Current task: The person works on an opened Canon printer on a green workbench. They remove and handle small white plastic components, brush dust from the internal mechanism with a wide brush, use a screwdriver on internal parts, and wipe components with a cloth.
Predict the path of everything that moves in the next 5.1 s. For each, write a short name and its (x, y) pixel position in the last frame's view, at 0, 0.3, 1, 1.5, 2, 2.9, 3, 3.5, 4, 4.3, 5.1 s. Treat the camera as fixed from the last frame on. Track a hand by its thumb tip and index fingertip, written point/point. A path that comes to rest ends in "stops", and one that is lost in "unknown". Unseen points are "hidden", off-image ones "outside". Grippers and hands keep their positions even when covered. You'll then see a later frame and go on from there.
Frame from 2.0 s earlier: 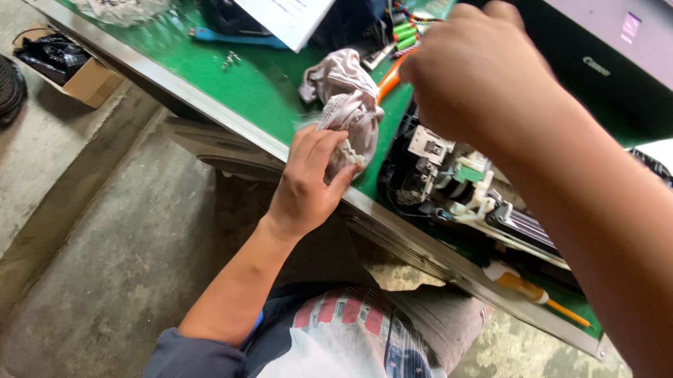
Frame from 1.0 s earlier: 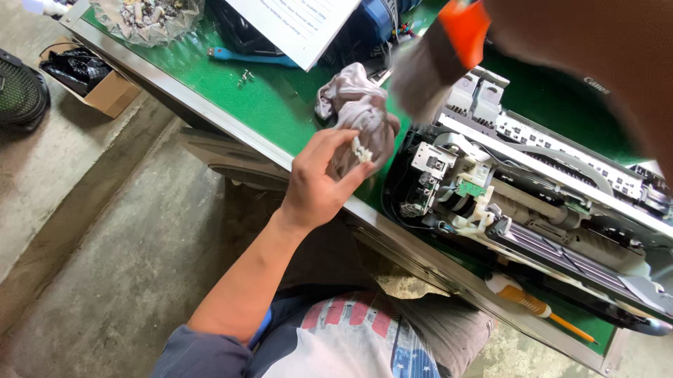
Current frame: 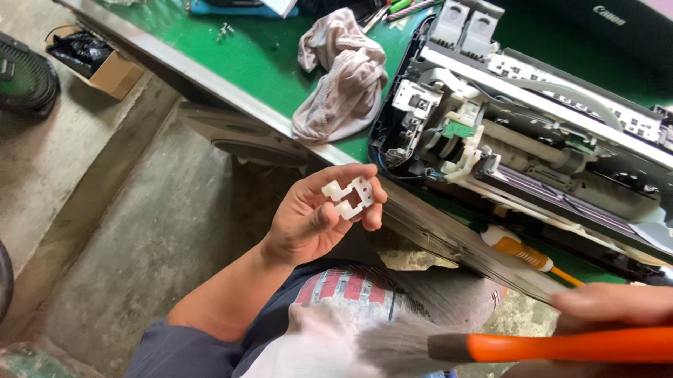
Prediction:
wide paintbrush with orange handle: (484, 348) (402, 239) (469, 281) (403, 307) (499, 261) (533, 269) (456, 267) (443, 269) (546, 334) (512, 315) (418, 300)
small white plastic bracket: (349, 196) (323, 175) (338, 198) (333, 188) (365, 191) (358, 190) (357, 192) (356, 202) (356, 205) (352, 199) (331, 192)
left hand: (327, 210)/(369, 170) (294, 180)/(339, 157) (330, 213)/(356, 177) (321, 203)/(343, 169) (364, 203)/(377, 166) (344, 207)/(358, 172) (339, 207)/(364, 175) (329, 214)/(359, 187) (336, 212)/(361, 189) (337, 211)/(355, 181) (318, 208)/(332, 174)
right hand: (553, 283)/(554, 264) (525, 292)/(536, 266) (466, 287)/(461, 253) (392, 310)/(402, 290) (515, 281)/(528, 264) (489, 276)/(498, 259) (451, 286)/(461, 270) (432, 277)/(441, 267) (462, 299)/(471, 271) (440, 315)/(445, 293) (411, 323)/(407, 300)

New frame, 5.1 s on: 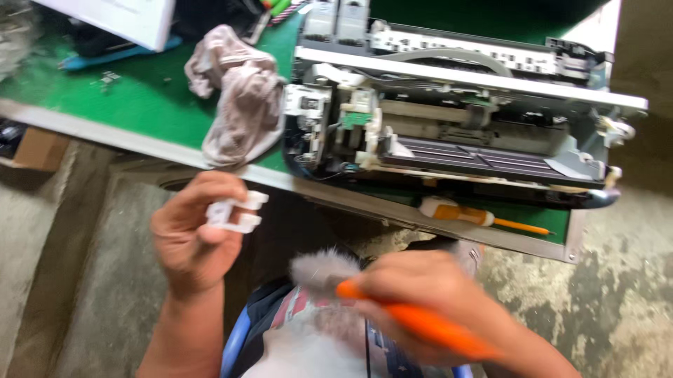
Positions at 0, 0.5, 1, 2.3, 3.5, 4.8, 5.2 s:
wide paintbrush with orange handle: (357, 291) outside (575, 72) (503, 252) (432, 102) (213, 102) (208, 113)
small white plastic bracket: (236, 212) (277, 203) (262, 173) (506, 230) (296, 234) (210, 172) (336, 208)
left hand: (221, 234)/(235, 192) (255, 229)/(260, 188) (254, 202)/(240, 162) (499, 263)/(518, 240) (265, 213)/(286, 222) (223, 198)/(205, 182) (337, 224)/(328, 194)
right hand: (355, 315)/(346, 294) (654, 292)/(633, 276) outside/(633, 83) (553, 253)/(555, 242) (485, 194)/(499, 130) (381, 240)/(374, 220) (467, 245)/(476, 216)

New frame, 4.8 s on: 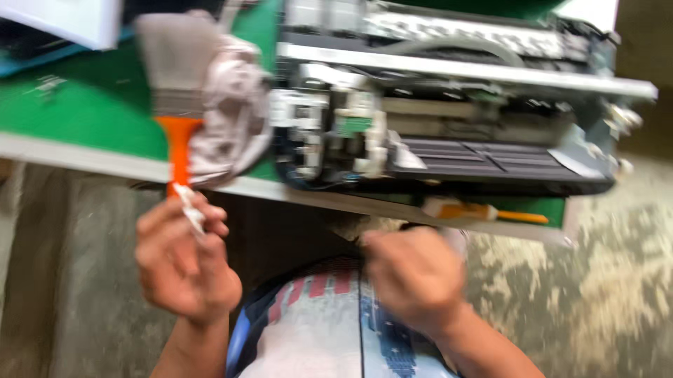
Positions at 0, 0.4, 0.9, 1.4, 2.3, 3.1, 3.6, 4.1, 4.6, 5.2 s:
wide paintbrush with orange handle: (179, 118) (144, 129) stops
small white plastic bracket: (190, 210) (337, 235) (290, 232) (300, 246) (306, 240) (251, 148) (251, 118) (260, 123) (270, 121) (276, 125)
yellow and white screwdriver: (469, 211) (454, 220) (454, 250) (382, 275) (382, 224) (374, 261) (513, 211) (321, 66) (302, 70) (297, 80)
left hand: (209, 238)/(185, 221) (338, 249)/(328, 223) (303, 251)/(282, 220) (305, 279)/(294, 237) (282, 242)/(284, 228) (246, 153)/(212, 125) (264, 134)/(238, 97) (273, 145)/(240, 98) (276, 148)/(248, 104) (283, 146)/(261, 115)
right hand: (382, 254)/(375, 237) (463, 243)/(472, 215) (446, 260)/(453, 236) (335, 260)/(333, 225) (327, 248)/(326, 239) (330, 267)/(329, 252) (427, 233)/(427, 213) (320, 117)/(309, 75) (311, 115)/(302, 78) (308, 125)/(291, 81)

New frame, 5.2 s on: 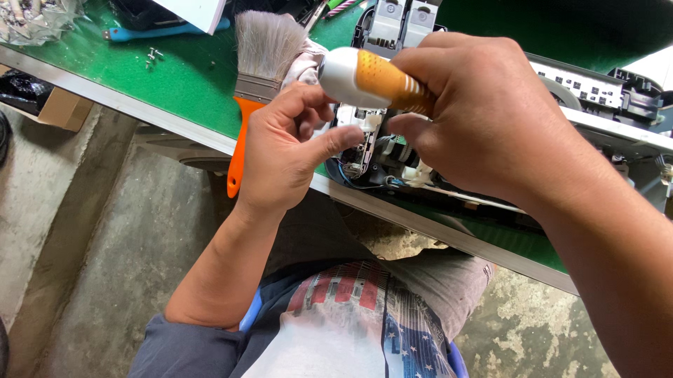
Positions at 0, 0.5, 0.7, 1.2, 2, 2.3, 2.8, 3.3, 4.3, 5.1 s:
small white plastic bracket: (357, 118) (360, 115) (356, 117) (355, 123) (365, 105) stops
yellow and white screwdriver: (389, 82) (416, 62) (406, 77) (396, 81) (407, 57) (412, 45) (413, 36) (393, 49) (393, 46) (399, 37)
left hand: (359, 138)/(346, 107) (338, 98)/(340, 130) (335, 98)/(338, 130) (334, 101)/(338, 129) (345, 126)/(347, 91) (355, 127)/(354, 95) (322, 110)/(333, 99) (337, 111)/(352, 90) (355, 116)/(365, 96) (350, 111)/(364, 93)
right hand: (390, 123)/(386, 81) (400, 106)/(410, 102) (401, 136)/(402, 106) (384, 127)/(393, 107) (385, 115)/(390, 78) (388, 92)/(399, 82) (396, 83)/(403, 80) (381, 91)/(393, 85) (388, 89)/(395, 71) (379, 91)/(382, 85)

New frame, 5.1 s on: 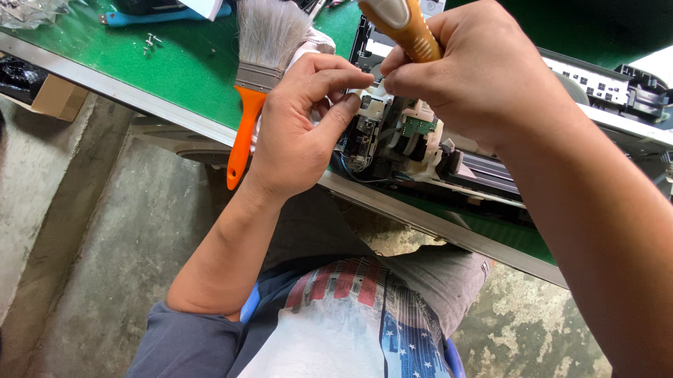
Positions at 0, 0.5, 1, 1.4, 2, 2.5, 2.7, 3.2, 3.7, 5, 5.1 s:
small white plastic bracket: (370, 99) (367, 98) (375, 80) (369, 89) (351, 94) (355, 115) (359, 88) (368, 98) (369, 92) (368, 97) (367, 98)
yellow and white screwdriver: (407, 25) (397, 28) (438, 11) (423, 16) (441, 15) (387, 41) (411, 23) (400, 35) (410, 23) (408, 28) (404, 29)
left hand: (354, 101)/(369, 83) (352, 104)/(361, 76) (338, 100)/(330, 66) (346, 99)/(347, 82) (331, 76)/(350, 57) (362, 101)/(337, 67) (350, 95)/(343, 49) (351, 120)/(347, 87) (366, 126)/(349, 70) (334, 98)/(331, 70) (330, 96)/(332, 75)
right hand: (384, 80)/(388, 75) (380, 86)/(389, 77) (391, 60)/(399, 47) (391, 67)/(400, 62) (395, 61)/(399, 44) (362, 97)/(367, 85) (380, 84)/(387, 72) (394, 89)/(397, 79) (394, 74)/(397, 64) (386, 91)/(394, 73) (387, 93)/(394, 74)

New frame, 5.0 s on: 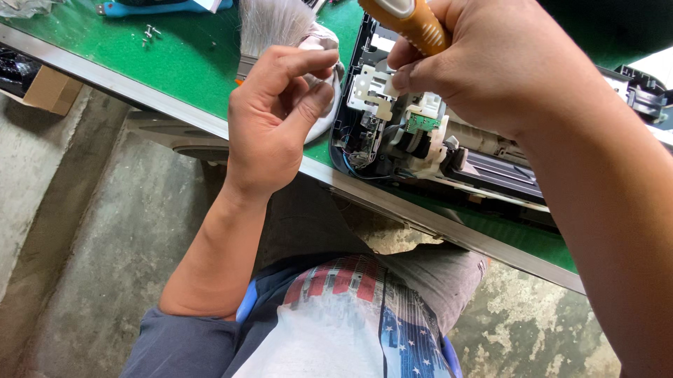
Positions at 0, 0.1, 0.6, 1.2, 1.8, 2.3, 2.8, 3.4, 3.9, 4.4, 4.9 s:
yellow and white screwdriver: (415, 21) (411, 22) (394, 33) (392, 46) (376, 58) (373, 60) (404, 32) (394, 50) (385, 47) (390, 47) (388, 55)
left hand: (338, 93)/(336, 63) (334, 91)/(337, 68) (358, 88)/(360, 70) (356, 87)/(359, 71) (352, 98)/(359, 81) (351, 100)/(359, 92) (350, 102)/(362, 89) (350, 107)/(356, 99) (349, 102)/(355, 96) (350, 111)/(356, 94) (353, 110)/(351, 99)
right hand: (392, 86)/(400, 67) (393, 88)/(399, 69) (390, 88)/(396, 75) (392, 96)/(401, 73) (383, 108)/(395, 84) (388, 102)/(396, 81) (396, 81)/(405, 66) (392, 89)/(404, 77) (385, 83)/(391, 71) (389, 92)/(397, 75) (388, 98)/(398, 78)

